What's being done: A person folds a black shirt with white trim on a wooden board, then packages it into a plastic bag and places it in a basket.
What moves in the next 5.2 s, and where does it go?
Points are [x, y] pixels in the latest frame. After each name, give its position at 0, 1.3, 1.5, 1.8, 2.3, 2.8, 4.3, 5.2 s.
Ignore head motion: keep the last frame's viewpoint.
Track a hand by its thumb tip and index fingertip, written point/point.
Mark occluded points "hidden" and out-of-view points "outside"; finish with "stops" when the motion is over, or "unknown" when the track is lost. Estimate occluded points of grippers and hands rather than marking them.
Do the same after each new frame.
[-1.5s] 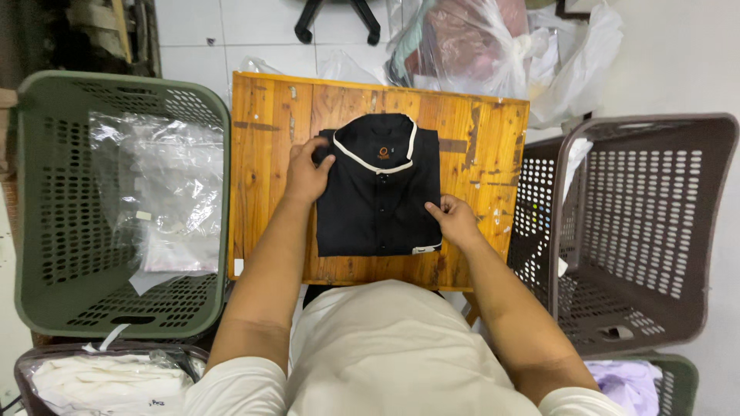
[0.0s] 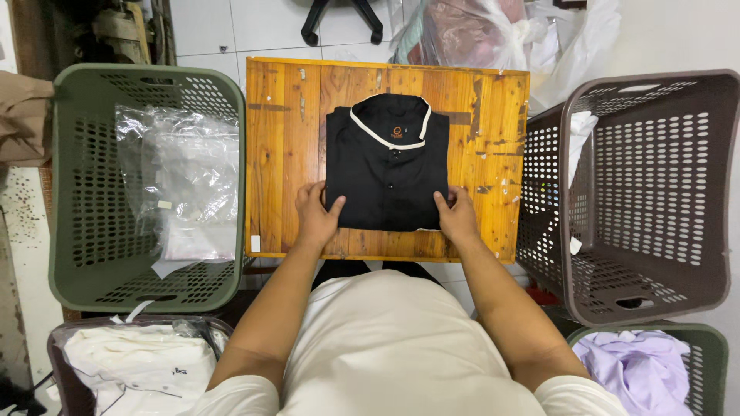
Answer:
black shirt with white trim: [386, 169] [382, 190] [382, 191] [382, 198] [379, 181] [380, 180] [436, 139] [436, 139]
left hand: [342, 199]/[325, 186] [335, 226]/[329, 223] [333, 227]/[332, 221] [332, 229]/[332, 224] [338, 172]/[314, 162] [349, 170]/[335, 178] [229, 218]/[225, 218] [202, 240]/[208, 243]
right hand: [436, 194]/[447, 192] [442, 176]/[459, 174] [404, 144]/[403, 125] [371, 157]/[370, 124] [367, 133]/[371, 112] [417, 163]/[427, 176] [230, 213]/[207, 204] [203, 226]/[202, 222]

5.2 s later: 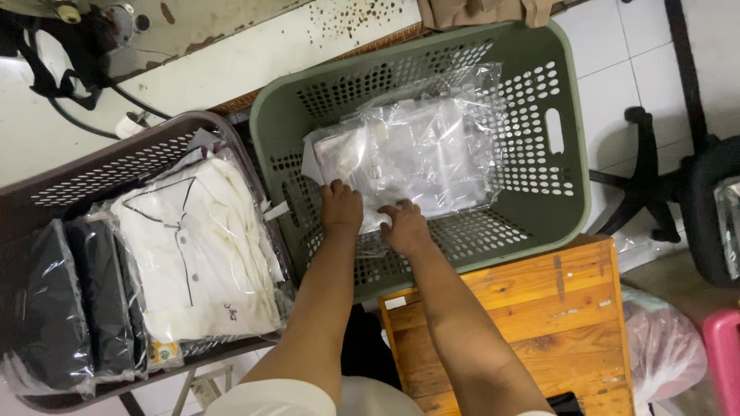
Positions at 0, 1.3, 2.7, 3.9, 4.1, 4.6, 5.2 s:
black shirt with white trim: [563, 406] [563, 406] [563, 406] [563, 406] [563, 406] [563, 406] outside
clear plastic bag: hidden [456, 218] [544, 388] outside outside outside [541, 362]
left hand: [354, 202]/[351, 206] [459, 242]/[457, 228] [621, 324]/[634, 316] outside outside outside [455, 367]/[455, 359]
right hand: [383, 223]/[382, 211] [474, 280]/[500, 276] outside outside outside outside outside

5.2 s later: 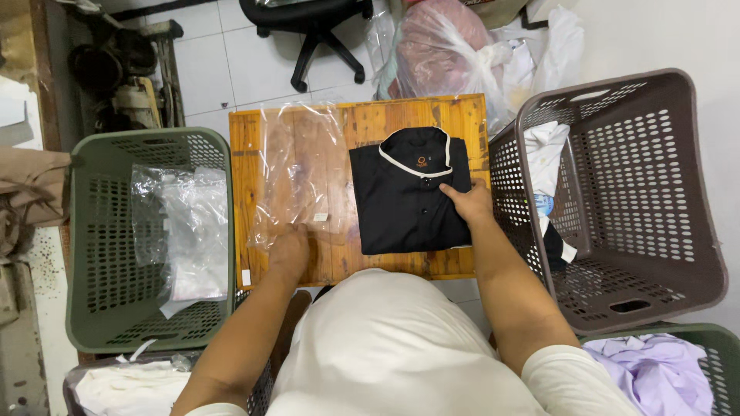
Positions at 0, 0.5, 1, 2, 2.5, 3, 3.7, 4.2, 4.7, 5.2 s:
black shirt with white trim: [410, 194] [415, 194] [416, 196] [409, 202] [429, 192] [393, 206] [399, 198] [376, 157] [370, 170] [354, 155]
clear plastic bag: [301, 176] [292, 183] [292, 183] [292, 183] [295, 182] [330, 112] [370, 110] [344, 108] [362, 83] [357, 118]
left hand: [297, 240]/[300, 237] [375, 198]/[357, 187] [390, 182]/[370, 169] [406, 195]/[411, 164] [295, 248]/[300, 235] [311, 153]/[315, 139] [373, 161]/[378, 158] [454, 233]/[452, 201] [343, 140]/[334, 125] [327, 222]/[320, 177]
right hand: [441, 187]/[468, 182] [428, 174]/[450, 173] [430, 181]/[449, 162] [403, 195]/[417, 185] [426, 187]/[436, 169] [407, 219]/[398, 202] [405, 221]/[394, 190] [380, 182]/[395, 162] [359, 147]/[373, 134] [336, 128]/[358, 113]

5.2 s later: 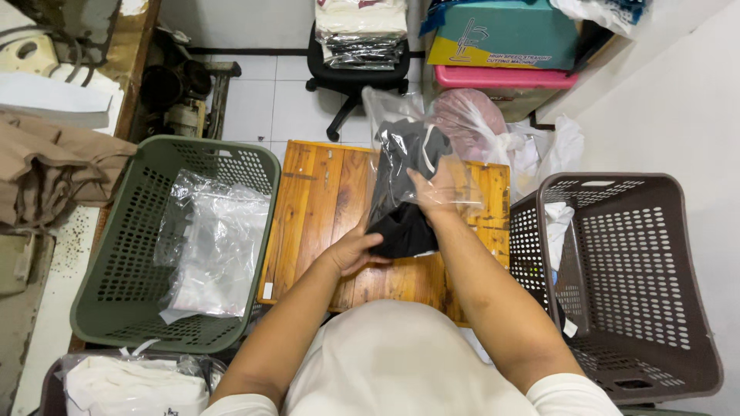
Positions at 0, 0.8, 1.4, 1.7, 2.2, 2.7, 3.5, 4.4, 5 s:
black shirt with white trim: [405, 191] [399, 191] [372, 211] [362, 209] [360, 210] [363, 213] [358, 208] [358, 202] [364, 203]
clear plastic bag: [416, 159] [395, 169] [373, 201] [365, 205] [363, 210] [365, 213] [361, 209] [359, 203] [364, 197]
left hand: [386, 237]/[377, 201] [375, 230]/[359, 237] [369, 252]/[336, 228] [356, 255]/[333, 227] [343, 261]/[328, 238] [339, 263]/[326, 241] [338, 251]/[329, 246] [416, 237]/[418, 214] [425, 242]/[423, 244]
right hand: [401, 163]/[418, 156] [405, 175]/[422, 167] [376, 206]/[392, 185] [373, 201]/[384, 181] [391, 202]/[391, 181] [376, 217]/[397, 199] [344, 212]/[367, 189] [378, 219]/[388, 194] [370, 178]/[388, 168]

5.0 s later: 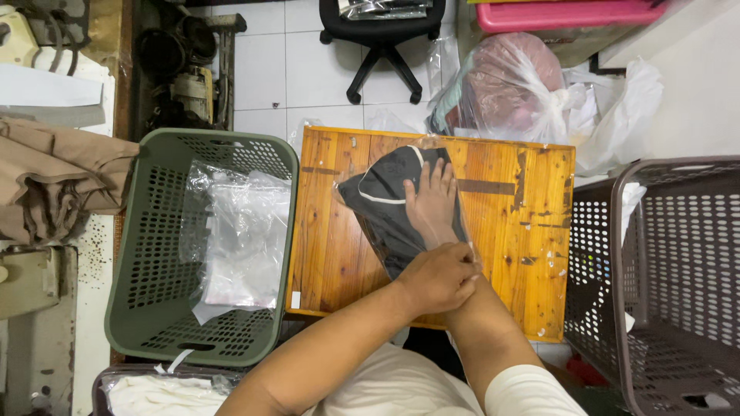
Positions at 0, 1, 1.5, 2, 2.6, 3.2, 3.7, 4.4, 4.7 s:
black shirt with white trim: [399, 210] [408, 219] [415, 221] [417, 215] [419, 212] [408, 208] [411, 216] [417, 221] [428, 214]
clear plastic bag: [401, 210] [409, 222] [417, 224] [419, 218] [422, 221] [411, 216] [414, 224] [421, 230] [433, 223]
left hand: [479, 278]/[475, 275] [363, 222]/[353, 213] [474, 301]/[486, 262] [488, 293]/[498, 272] [417, 284]/[402, 250] [375, 283]/[370, 279] [382, 287]/[380, 287] [396, 301]/[391, 301] [394, 267]/[372, 274]
right hand: [406, 182]/[427, 165] [365, 261]/[360, 229] [428, 269]/[439, 237] [420, 264]/[426, 234] [458, 299]/[463, 267] [485, 246]/[492, 238] [488, 262]/[490, 258] [503, 280]/[503, 265] [531, 251]/[539, 243]

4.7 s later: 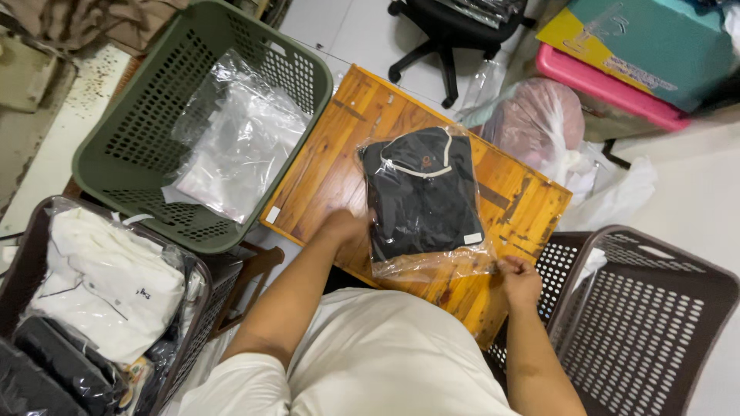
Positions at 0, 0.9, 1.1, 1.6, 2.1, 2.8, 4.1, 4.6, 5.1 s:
black shirt with white trim: [422, 194] [422, 193] [420, 194] [410, 198] [422, 202] [420, 203] [520, 142] [435, 192] [432, 214]
clear plastic bag: [423, 203] [423, 200] [421, 200] [415, 204] [424, 209] [423, 208] [518, 145] [432, 197] [432, 214]
left hand: [379, 217]/[353, 220] [358, 143]/[353, 140] [356, 146]/[350, 136] [326, 185]/[322, 180] [423, 212]/[431, 188] [446, 220]/[441, 190] [455, 125]/[469, 108] [360, 230]/[371, 223] [358, 248]/[369, 243]
right hand: [496, 262]/[506, 259] [464, 260]/[464, 265] [476, 256]/[476, 257] [499, 244]/[500, 244] [465, 261]/[476, 260] [469, 268]/[465, 279] [547, 233]/[555, 214] [446, 283]/[446, 267] [461, 290]/[457, 288]

